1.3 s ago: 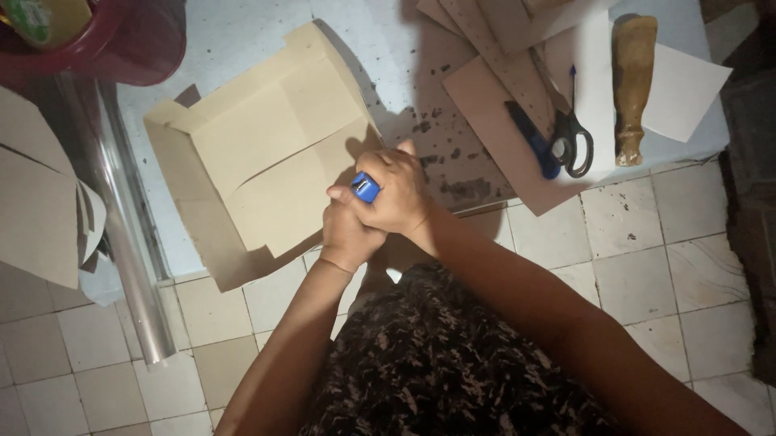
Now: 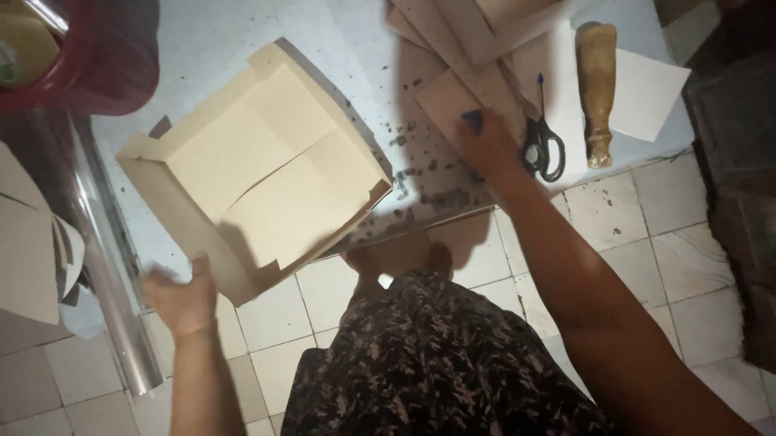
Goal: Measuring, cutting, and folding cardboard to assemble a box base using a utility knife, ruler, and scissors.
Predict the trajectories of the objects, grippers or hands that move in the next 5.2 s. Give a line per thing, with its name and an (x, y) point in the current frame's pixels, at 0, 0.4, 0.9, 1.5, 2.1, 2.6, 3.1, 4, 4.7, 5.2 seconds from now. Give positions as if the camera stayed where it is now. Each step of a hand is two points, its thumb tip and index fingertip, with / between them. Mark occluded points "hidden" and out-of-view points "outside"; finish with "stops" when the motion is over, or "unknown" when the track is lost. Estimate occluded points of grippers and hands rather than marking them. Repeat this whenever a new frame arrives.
white and tan cardboard box: (257, 173) (267, 169) (222, 125) (235, 133) (256, 130) (219, 124) (264, 150) (286, 135) (250, 131) (298, 137)
blue stapler: (473, 121) (480, 141) stops
wooden club-shaped tool: (597, 91) (594, 81) (526, 135) (361, 132) (295, 237) (234, 259) (357, 157) (336, 221) (432, 122) (585, 90)
left hand: (202, 254)/(172, 265) (264, 282)/(271, 270) (247, 257)/(249, 247) (268, 244)/(279, 251) (286, 252)/(285, 250) (189, 311)/(20, 292) (162, 201)/(109, 143) (234, 161)/(194, 149) (172, 150)/(158, 150) (324, 258)/(304, 214)
right hand: (466, 129)/(472, 124) (579, 117)/(617, 115) (527, 195)/(527, 190) (391, 167)/(407, 163) (337, 257)/(343, 235) (301, 273)/(298, 247) (405, 200)/(407, 204) (377, 247)/(383, 234) (456, 163)/(462, 155) (563, 141)/(598, 126)

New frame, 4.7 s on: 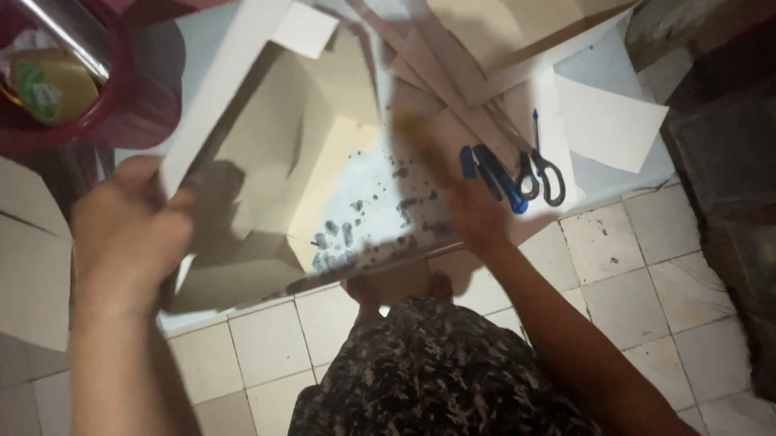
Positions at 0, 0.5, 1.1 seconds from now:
white and tan cardboard box: (267, 157) (308, 164) (307, 168)
wooden club-shaped tool: (430, 151) (569, 126) (594, 124)
left hand: (201, 172)/(186, 173) (328, 279)/(311, 235) (255, 259)/(251, 268)
right hand: (454, 190)/(460, 183) (553, 170)/(584, 157) (532, 176)/(550, 175)

